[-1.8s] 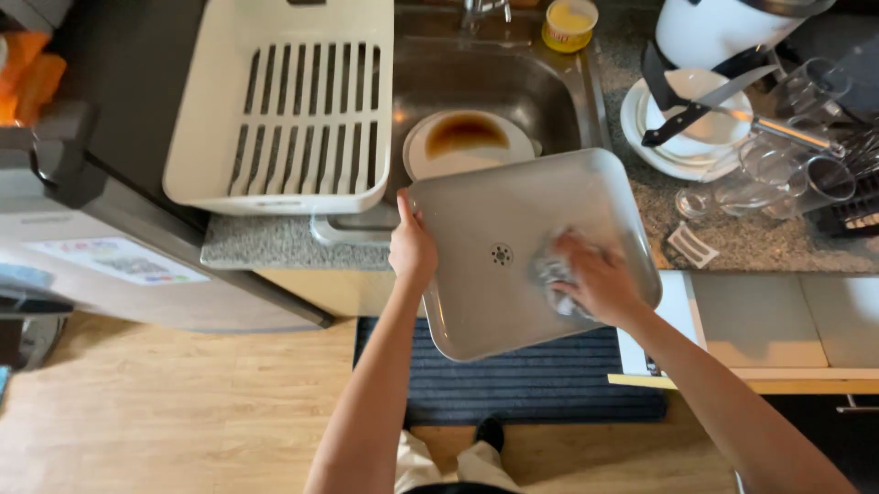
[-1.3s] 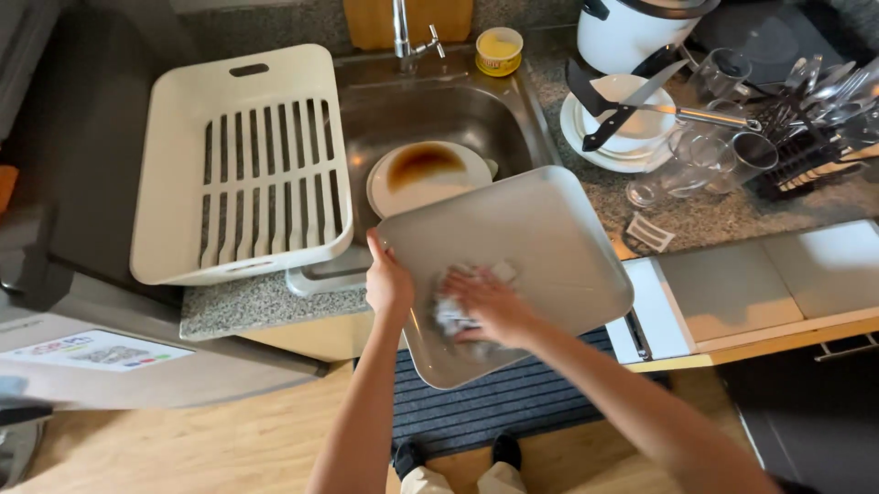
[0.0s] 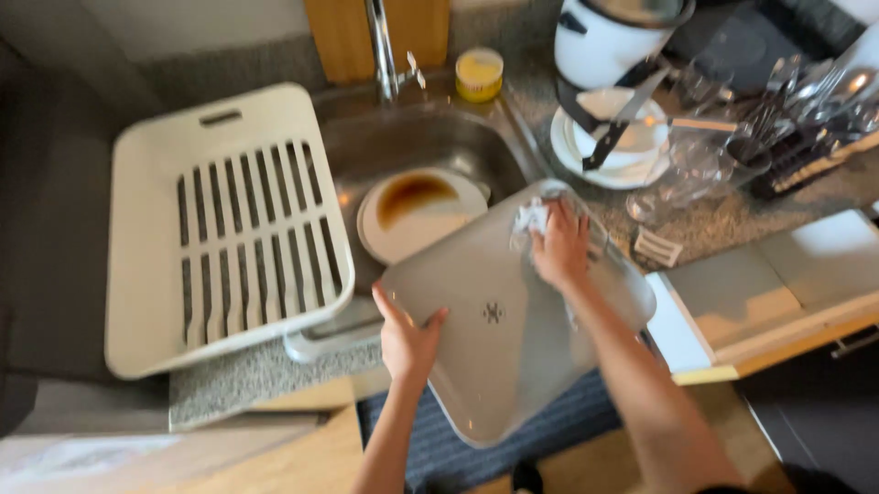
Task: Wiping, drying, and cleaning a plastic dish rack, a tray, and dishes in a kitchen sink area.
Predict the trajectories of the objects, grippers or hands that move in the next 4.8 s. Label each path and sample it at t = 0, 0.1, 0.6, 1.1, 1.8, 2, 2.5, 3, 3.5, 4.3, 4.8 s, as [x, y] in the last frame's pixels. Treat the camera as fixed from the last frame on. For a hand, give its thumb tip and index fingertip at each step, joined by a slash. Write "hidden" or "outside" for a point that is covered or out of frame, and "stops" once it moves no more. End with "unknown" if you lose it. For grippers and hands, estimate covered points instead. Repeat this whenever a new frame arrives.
gray plastic drip tray: [508, 310] [510, 309] [511, 308] [510, 310] [512, 309] [510, 309] [507, 311] [516, 282] [506, 268] [417, 225] [393, 235]
white cleaning cloth: [536, 222] [527, 225] [502, 248] [552, 242] [550, 258] [481, 306] [574, 352] [570, 310] [544, 134] [488, 121] [476, 60]
left hand: [444, 314]/[374, 284] [445, 313]/[374, 283] [444, 312]/[377, 284] [442, 308]/[377, 280] [436, 303]/[378, 276] [426, 303]/[375, 280] [416, 298]/[370, 278] [412, 292]/[382, 293] [473, 361]/[424, 291] [370, 275]/[360, 276] [357, 295]/[344, 290]
right hand: [532, 233]/[548, 202] [523, 237]/[537, 205] [503, 269]/[504, 233] [541, 255]/[560, 222] [535, 268]/[555, 235] [477, 337]/[466, 291] [578, 353]/[575, 337] [597, 313]/[577, 284] [546, 216]/[533, 135] [472, 167]/[478, 130] [473, 77]/[471, 19]

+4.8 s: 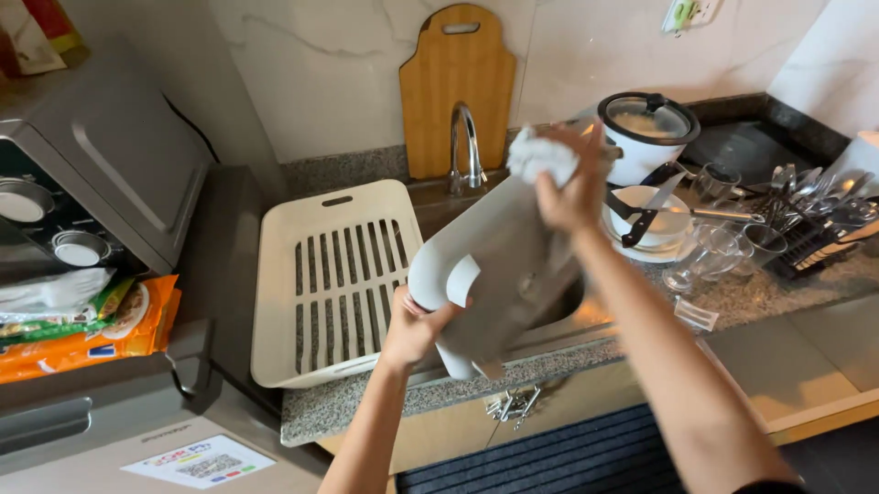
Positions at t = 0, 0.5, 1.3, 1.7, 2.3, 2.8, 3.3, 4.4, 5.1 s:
gray plastic drip tray: [501, 261] [543, 258] [549, 241] [547, 240] [535, 254] [541, 248] [536, 266] [536, 224] [532, 220]
white cleaning cloth: [544, 159] [514, 162] [531, 118] [532, 141] [532, 129] [571, 118] [528, 142] [599, 153] [627, 134]
left hand: [474, 303]/[467, 298] [494, 312]/[483, 256] [547, 247]/[523, 227] [541, 227]/[527, 223] [542, 258]/[534, 263] [524, 300]/[508, 273] [547, 221]/[530, 199] [528, 253]/[502, 249] [415, 285]/[425, 261]
right hand: [541, 170]/[543, 136] [513, 180]/[535, 158] [514, 107]/[531, 135] [528, 144]/[513, 124] [519, 132]/[534, 142] [543, 101]/[561, 126] [505, 115]/[524, 149] [611, 140]/[607, 128] [616, 116]/[613, 115]

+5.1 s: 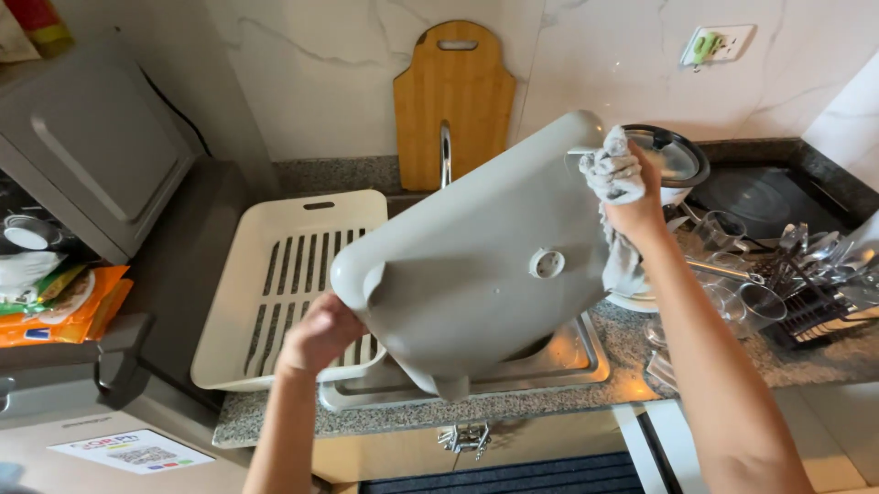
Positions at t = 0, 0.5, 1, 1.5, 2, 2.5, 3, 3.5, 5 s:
gray plastic drip tray: [488, 261] [486, 289] [483, 293] [478, 299] [490, 287] [530, 285] [555, 326] [521, 315] [448, 309]
white cleaning cloth: [614, 181] [554, 226] [519, 188] [480, 228] [554, 202] [624, 213] [649, 229] [598, 272] [494, 303]
cream slotted dish rack: [295, 288] [295, 288] [295, 288] [295, 288] [295, 288] [295, 288] [295, 288] [295, 288] [318, 274]
left hand: [342, 312]/[367, 286] [505, 256]/[485, 213] [510, 255]/[493, 244] [485, 261]/[472, 253] [478, 284]/[459, 277] [551, 356]/[558, 339] [562, 419]/[579, 409] [467, 380]/[466, 382] [333, 353]/[338, 355]
right hand: [604, 160]/[601, 159] [546, 204]/[534, 168] [512, 188]/[533, 150] [490, 204]/[497, 215] [551, 196]/[566, 180] [612, 196]/[615, 211] [640, 247]/[626, 254] [588, 302]/[582, 295] [478, 321]/[491, 319]

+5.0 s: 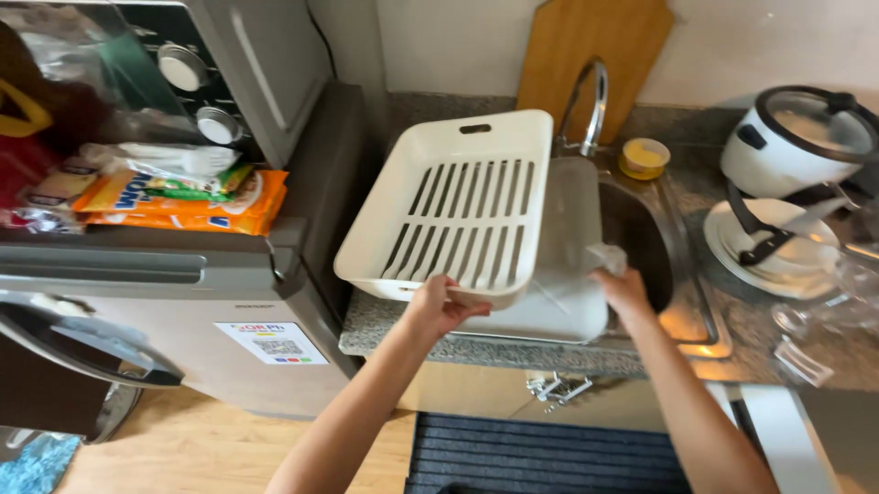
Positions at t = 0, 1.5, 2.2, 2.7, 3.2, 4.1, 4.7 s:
gray plastic drip tray: [556, 261] [441, 266] [448, 264] [441, 259] [449, 263] [456, 295] hidden
white cleaning cloth: [607, 259] [538, 217] [539, 212] [529, 214] [535, 215] [532, 201] [507, 223]
cream slotted dish rack: [453, 209] [440, 222] [446, 218] [439, 219] [450, 216] [432, 222] [438, 226]
left hand: [452, 286]/[450, 291] [407, 313]/[392, 309] [415, 300]/[377, 296] [370, 288]/[383, 290] [387, 273]/[378, 287] [441, 254]/[405, 213] [401, 257]/[365, 210]
right hand: [590, 275]/[599, 276] [518, 234]/[534, 229] [521, 229]/[536, 227] [513, 237]/[530, 233] [521, 235]/[537, 230] [505, 209]/[516, 212] [514, 237]/[518, 213]

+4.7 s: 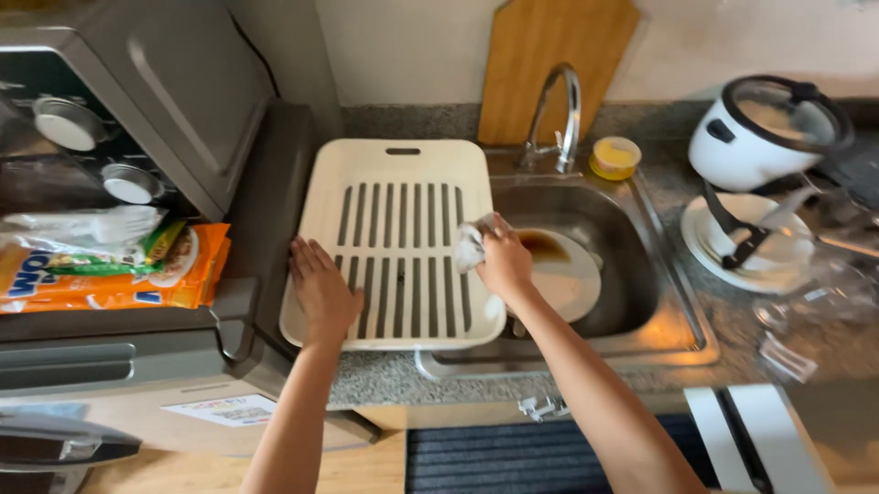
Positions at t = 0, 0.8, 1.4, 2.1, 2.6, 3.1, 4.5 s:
white cleaning cloth: [474, 243] [710, 305] outside outside outside [699, 279] [621, 181]
small white slotted plastic piece: [787, 360] [787, 360] [795, 361] [784, 346] [773, 342] stops
left hand: [359, 291]/[310, 244] [639, 320]/[642, 270] [792, 369]/[795, 371] [822, 405]/[795, 355] outside/[877, 342] [689, 284]/[679, 265] [590, 200]/[582, 187]
right hand: [482, 259]/[484, 231] [706, 303]/[714, 277] outside outside outside/[868, 379] [724, 264]/[710, 250] [678, 133]/[677, 122]

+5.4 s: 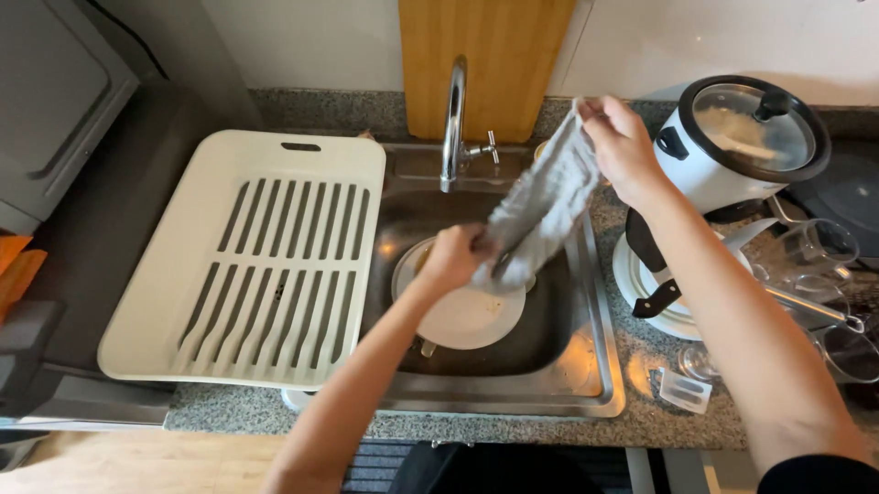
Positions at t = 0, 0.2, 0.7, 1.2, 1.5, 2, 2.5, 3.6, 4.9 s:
white cleaning cloth: [543, 203] [527, 227] [456, 228] [520, 112] [445, 105] [458, 93] [464, 105] stops
yellow sponge: [559, 153] [559, 153] [559, 153] [559, 153] [559, 153] [559, 153] hidden [552, 171] [509, 272]
left hand: [493, 251]/[487, 245] [470, 212]/[472, 221] [476, 205]/[478, 187] [479, 93]/[476, 79] [379, 115]/[365, 113] [484, 95]/[465, 85] [432, 101]/[442, 104] [454, 285]/[450, 276] [412, 321]/[395, 308]
right hand: [577, 118]/[572, 118] [589, 133]/[586, 136] [512, 186]/[494, 164] [534, 97]/[544, 97] [449, 73]/[462, 50] [484, 110]/[477, 125] [530, 141]/[526, 135] [559, 167]/[565, 169] [511, 284]/[519, 278]

